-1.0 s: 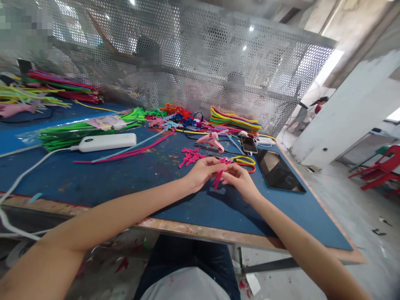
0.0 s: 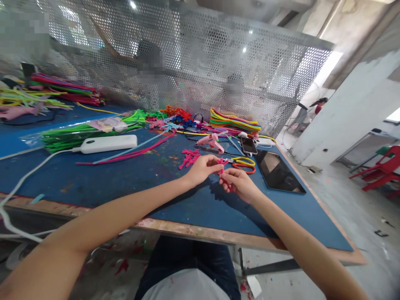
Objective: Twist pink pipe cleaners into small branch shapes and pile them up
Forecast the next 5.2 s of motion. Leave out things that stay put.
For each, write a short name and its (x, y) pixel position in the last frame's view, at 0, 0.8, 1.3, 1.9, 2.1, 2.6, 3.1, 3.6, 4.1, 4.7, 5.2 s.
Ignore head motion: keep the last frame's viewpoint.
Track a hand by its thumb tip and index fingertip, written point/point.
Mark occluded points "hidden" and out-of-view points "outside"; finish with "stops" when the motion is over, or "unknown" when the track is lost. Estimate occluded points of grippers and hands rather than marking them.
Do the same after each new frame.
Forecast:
left hand: (226, 168)/(222, 166) (226, 170)/(224, 169) (226, 171)/(220, 178) (226, 173)/(222, 177) (226, 175)/(221, 178) (227, 172)/(226, 173) (227, 172)/(225, 168) (228, 173)/(227, 172) (228, 172)/(225, 171) (228, 172)/(226, 167) (226, 169)/(221, 167)
right hand: (222, 175)/(221, 178) (229, 170)/(224, 169) (227, 172)/(224, 171) (226, 169)/(229, 167) (225, 172)/(225, 173) (230, 167)/(228, 172) (229, 168)/(229, 164) (234, 169)/(230, 169) (233, 174)/(227, 175) (230, 169)/(229, 172) (226, 170)/(223, 169)

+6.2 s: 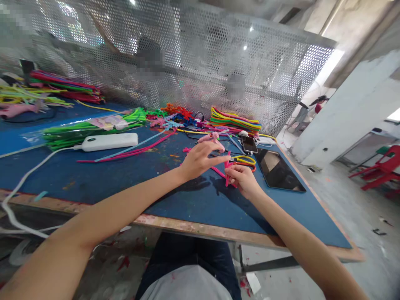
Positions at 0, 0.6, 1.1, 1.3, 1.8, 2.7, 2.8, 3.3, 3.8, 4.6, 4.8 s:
left hand: (220, 162)/(227, 158) (221, 167)/(224, 168) (220, 165)/(223, 168) (220, 166)/(223, 168) (222, 167)/(220, 167) (222, 165)/(222, 164) (221, 165)/(223, 164) (219, 168)/(219, 167) (226, 165)/(228, 168) (225, 170)/(223, 169) (226, 169)/(226, 167)

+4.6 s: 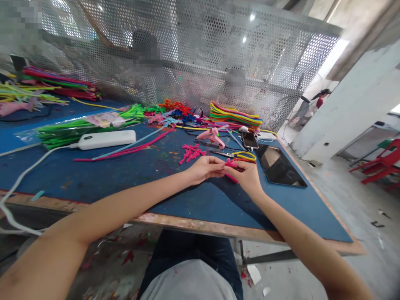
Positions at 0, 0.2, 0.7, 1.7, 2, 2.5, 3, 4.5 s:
pink pipe cleaner: (229, 167) (230, 168) (231, 168) (233, 169) (230, 171) (232, 168) (232, 167) (221, 174)
left hand: (225, 167)/(223, 166) (226, 166)/(226, 164) (225, 166)/(226, 165) (227, 173)/(230, 173) (226, 171)/(226, 175) (226, 172)/(227, 172) (228, 167)/(227, 169) (226, 173)/(220, 178)
right hand: (225, 168)/(225, 167) (227, 166)/(227, 168) (229, 162)/(230, 167) (229, 167)/(237, 173) (228, 168)/(233, 173) (227, 169)/(231, 175) (228, 164)/(230, 174) (227, 178)/(223, 177)

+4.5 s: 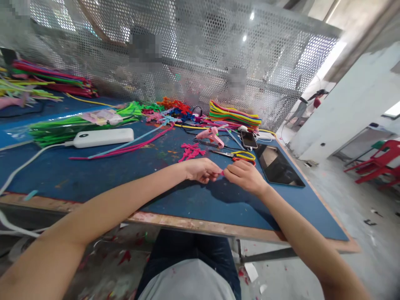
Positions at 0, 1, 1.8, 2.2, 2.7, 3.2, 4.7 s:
pink pipe cleaner: (221, 173) (231, 178) (226, 173) (226, 163) (231, 167) (231, 167) (218, 162)
left hand: (226, 173)/(220, 177) (218, 176)/(223, 177) (225, 170)/(221, 173) (223, 159)/(221, 163) (230, 170)/(227, 170) (232, 180)/(231, 162) (218, 151)/(216, 149)
right hand: (227, 177)/(223, 177) (226, 175)/(231, 180) (228, 176)/(224, 175) (230, 161)/(230, 157) (226, 165)/(226, 166) (225, 168)/(225, 169) (222, 169)/(223, 173)

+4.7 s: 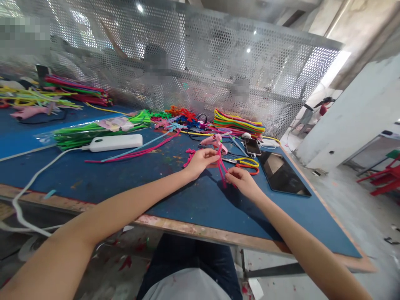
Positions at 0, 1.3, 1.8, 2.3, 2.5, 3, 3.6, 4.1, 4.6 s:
pink pipe cleaner: (221, 167) (219, 159) (220, 158) (225, 161) (229, 166) (231, 169) (232, 169) (231, 164) (228, 169)
left hand: (221, 157)/(220, 155) (218, 152)/(223, 164) (220, 155)/(222, 164) (223, 165)/(222, 168) (227, 165)/(223, 172) (231, 170)/(226, 176) (231, 176)/(231, 172) (232, 173)/(229, 172) (229, 170)/(227, 171)
right hand: (226, 175)/(226, 179) (250, 158)/(250, 158) (249, 158)/(250, 159) (246, 160)/(245, 161) (230, 172)/(228, 169) (231, 172)/(229, 171) (235, 167)/(235, 171) (228, 176)/(228, 179) (228, 174)/(229, 172)

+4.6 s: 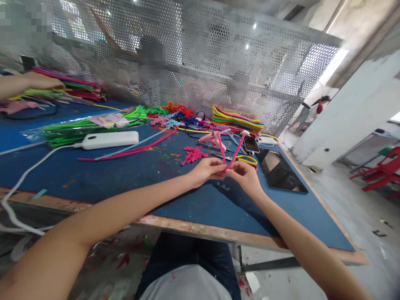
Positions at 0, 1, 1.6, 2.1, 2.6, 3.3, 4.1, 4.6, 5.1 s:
pink pipe cleaner: (227, 167) (228, 174) (224, 170) (227, 173) (227, 175) (228, 172) (228, 177) (227, 176) (226, 174)
left hand: (228, 168)/(225, 169) (230, 178)/(228, 173) (231, 170)/(224, 166) (231, 172)/(226, 168) (232, 176)/(226, 168) (228, 168)/(228, 167) (221, 168)/(227, 171) (224, 172)/(225, 173) (231, 169)/(234, 168)
right hand: (227, 172)/(228, 170) (234, 178)/(230, 179) (231, 173)/(228, 175) (228, 177)/(229, 176) (230, 177)/(234, 178) (228, 172)/(230, 177) (226, 174)/(229, 178) (225, 176)/(227, 179) (231, 170)/(232, 173)

